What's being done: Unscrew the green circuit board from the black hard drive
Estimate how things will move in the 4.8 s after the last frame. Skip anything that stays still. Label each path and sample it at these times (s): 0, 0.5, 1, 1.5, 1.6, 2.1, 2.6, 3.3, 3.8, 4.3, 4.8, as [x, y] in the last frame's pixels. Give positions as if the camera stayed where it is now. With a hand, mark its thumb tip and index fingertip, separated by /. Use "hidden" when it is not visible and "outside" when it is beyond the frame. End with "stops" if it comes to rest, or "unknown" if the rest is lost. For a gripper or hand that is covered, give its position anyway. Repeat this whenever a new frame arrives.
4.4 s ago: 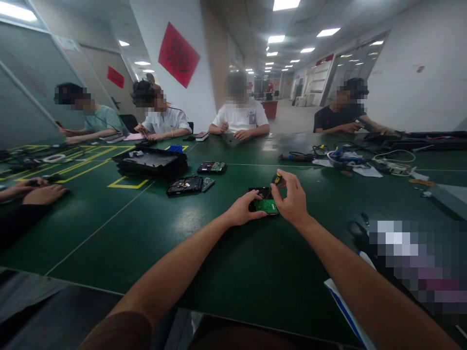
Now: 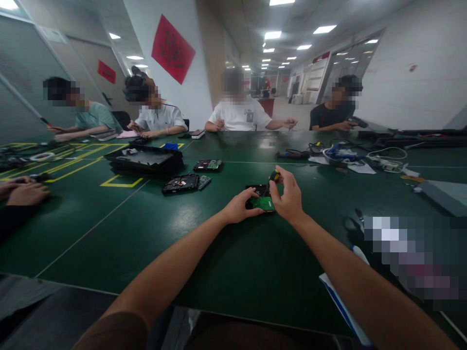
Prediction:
right hand: [272, 183]/[276, 167] [272, 183]/[276, 168] [272, 184]/[274, 167] [272, 184]/[276, 167] [272, 184]/[276, 167] [272, 184]/[276, 167] [272, 184]/[275, 167] [274, 184]/[275, 169] [271, 185]/[276, 170] [270, 171]/[269, 171] [271, 170]/[271, 171]

